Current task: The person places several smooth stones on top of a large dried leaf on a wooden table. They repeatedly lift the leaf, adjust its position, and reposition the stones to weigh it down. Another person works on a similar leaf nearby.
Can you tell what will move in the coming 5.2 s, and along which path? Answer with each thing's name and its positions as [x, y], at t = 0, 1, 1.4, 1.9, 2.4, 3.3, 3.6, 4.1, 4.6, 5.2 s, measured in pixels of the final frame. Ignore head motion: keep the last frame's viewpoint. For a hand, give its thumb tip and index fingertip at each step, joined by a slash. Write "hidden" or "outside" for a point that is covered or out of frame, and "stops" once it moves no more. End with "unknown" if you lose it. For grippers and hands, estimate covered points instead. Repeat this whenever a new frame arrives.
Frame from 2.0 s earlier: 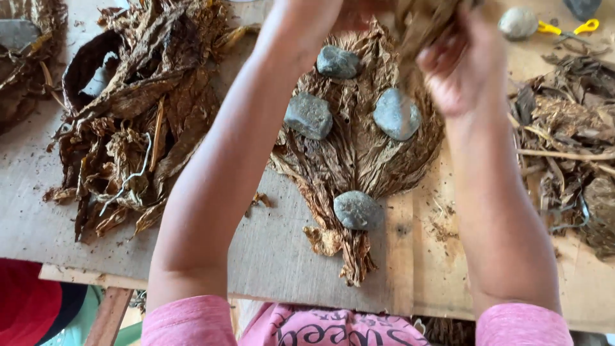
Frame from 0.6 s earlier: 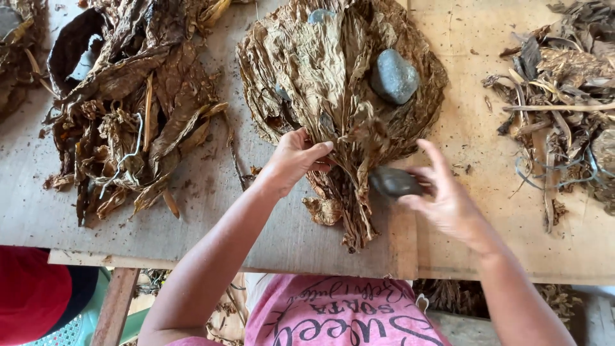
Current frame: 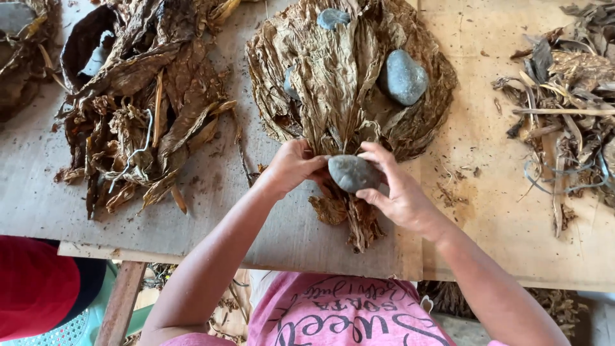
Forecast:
large dried tobacco leaf: [327, 86] [339, 85] [345, 71] [345, 72] [350, 77] [347, 72] [334, 94] [327, 80] [348, 93] [352, 91]
angular dark gray stone: [291, 85] hidden hidden hidden hidden hidden hidden hidden [312, 96] [307, 72]
left hand: [329, 160]/[327, 155] [364, 139]/[394, 102] [344, 112]/[381, 98] [386, 126]/[390, 116] [386, 106]/[388, 100] [381, 95]/[384, 85] [295, 77]/[284, 89] [293, 80]/[289, 82] [309, 117]/[317, 75] [313, 80]/[307, 63]
right hand: [358, 197]/[362, 144] [386, 134]/[385, 129] [367, 147]/[361, 137] [396, 108]/[401, 99] [412, 107]/[420, 104] [381, 118]/[385, 100] [376, 132]/[375, 110] [303, 105]/[306, 91] [359, 74]/[369, 72] [370, 80]/[371, 84]

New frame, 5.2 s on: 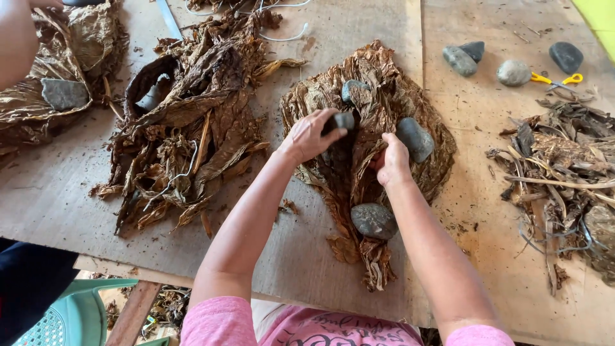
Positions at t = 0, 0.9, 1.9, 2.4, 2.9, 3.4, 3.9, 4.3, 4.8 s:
large dried tobacco leaf: [367, 144] [349, 145] [353, 140] [359, 138] [362, 136] [363, 134] [371, 143] stops
angular dark gray stone: [340, 123] [274, 107] [274, 107] [281, 107] [283, 108] [283, 92] [324, 125] [331, 146] [331, 146]
left hand: [345, 130]/[341, 116] [320, 125]/[305, 116] [299, 140]/[293, 134] [281, 121]/[278, 94] [283, 131]/[276, 86] [292, 116]/[279, 84] [340, 148]/[320, 118] [360, 143]/[337, 116] [364, 118]/[339, 101]
right hand: [385, 137]/[384, 141] [366, 142]/[361, 132] [328, 160]/[328, 138] [313, 175]/[308, 152] [310, 176]/[305, 154] [311, 177]/[305, 154] [343, 155]/[336, 139] [411, 140]/[418, 126] [393, 153]/[418, 120]

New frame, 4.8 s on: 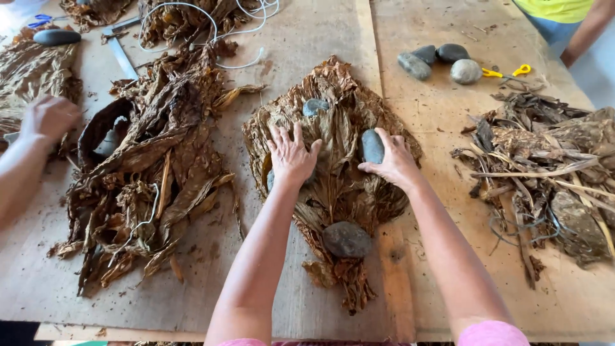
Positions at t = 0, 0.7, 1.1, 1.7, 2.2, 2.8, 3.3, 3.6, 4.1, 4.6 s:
smooth blue-gray stone: [374, 146] [410, 142] [418, 145] stops
small blue-green stone: [315, 108] [315, 108] [315, 108] [310, 110] [288, 91] [293, 97] stops
left hand: [322, 140]/[297, 126] [318, 140]/[300, 125] [321, 133]/[305, 127] [318, 134]/[294, 119] [315, 133]/[305, 127] [313, 121]/[309, 116] [314, 121]/[310, 112] [317, 122]/[313, 113] [318, 124]/[316, 114] [322, 125]/[320, 114]
right hand: [356, 170]/[376, 135] [391, 136]/[404, 120] [347, 110]/[350, 107] [312, 125]/[308, 100] [285, 104]/[289, 76] [343, 88]/[345, 89] [338, 79]/[339, 81] [327, 85]/[342, 101] [329, 82]/[342, 94] [342, 78]/[345, 98]

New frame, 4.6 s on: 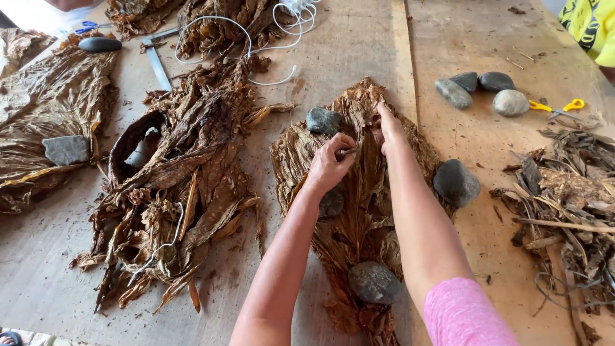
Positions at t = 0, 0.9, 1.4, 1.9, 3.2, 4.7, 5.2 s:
angular dark gray stone: [327, 202] [327, 202] [327, 202] [327, 202] [312, 210] [316, 216] [317, 214]
left hand: [356, 157]/[355, 145] [350, 151]/[332, 154] [343, 146]/[336, 145] [337, 153]/[330, 151] [304, 164]/[301, 158] [324, 136]/[310, 145] [309, 163]/[303, 164]
right hand: [379, 106]/[378, 124] [379, 136]/[387, 144] [399, 152]/[400, 153] [403, 170]/[408, 168] [311, 239]/[313, 189] [315, 245]/[317, 195] [314, 245]/[319, 196]

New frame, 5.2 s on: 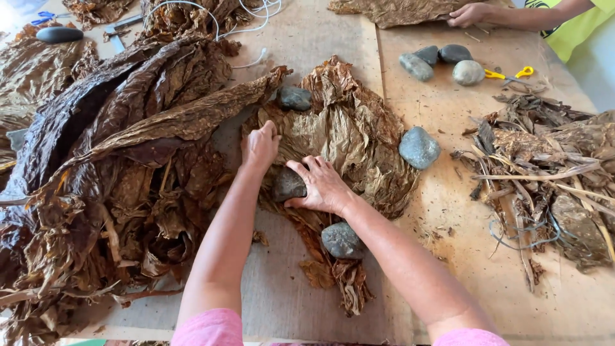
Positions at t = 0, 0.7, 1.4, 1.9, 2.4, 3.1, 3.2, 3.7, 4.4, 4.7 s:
large dried tobacco leaf: [325, 156] [324, 156] [336, 157] [341, 156] [334, 153] [332, 153] [330, 153] [328, 150] [328, 149] [336, 164]
smooth blue-gray stone: [419, 147] [419, 147] [419, 147] [419, 147] [419, 147] [422, 148] [426, 151] [429, 153] [377, 131] [379, 128]
angular dark gray stone: [289, 185] [285, 169] [291, 177] stops
left hand: [278, 137]/[273, 139] [278, 138]/[268, 136] [322, 145]/[317, 137] [333, 158]/[323, 141] [364, 166]/[369, 151] [375, 176]/[373, 153] [375, 176]/[373, 153] [376, 175]/[373, 152] [377, 177]/[370, 158] [352, 110]/[328, 90]
right hand: [286, 211]/[288, 165] [278, 189]/[281, 152] [356, 142]/[364, 145] [388, 144]/[386, 142] [384, 157]/[385, 153] [405, 168]/[422, 133] [413, 174]/[424, 132] [425, 169]/[437, 143] [370, 135]/[389, 124] [368, 139]/[388, 126]

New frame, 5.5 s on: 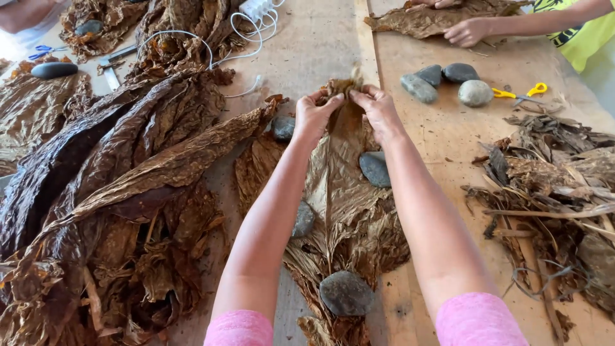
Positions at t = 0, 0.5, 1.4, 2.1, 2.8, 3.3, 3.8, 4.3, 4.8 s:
large dried tobacco leaf: [341, 192] [330, 188] [327, 195] [325, 195] [331, 199] stops
small blue-green stone: [284, 128] [284, 128] [290, 130] [286, 99] [322, 118] [318, 125] stops
left hand: [343, 98]/[334, 94] [294, 103]/[292, 104] [296, 146]/[290, 114] [296, 97]/[284, 95] [331, 122]/[308, 114] [324, 201]/[307, 179] [323, 203]/[309, 182] [321, 205]/[309, 182] [319, 205]/[308, 188]
right hand: [347, 91]/[349, 91] [344, 94]/[344, 96] [307, 124]/[305, 114] [306, 111]/[304, 105] [440, 187]/[438, 173] [334, 218]/[332, 191] [332, 230]/[332, 199] [331, 229]/[333, 197] [322, 185]/[317, 164]

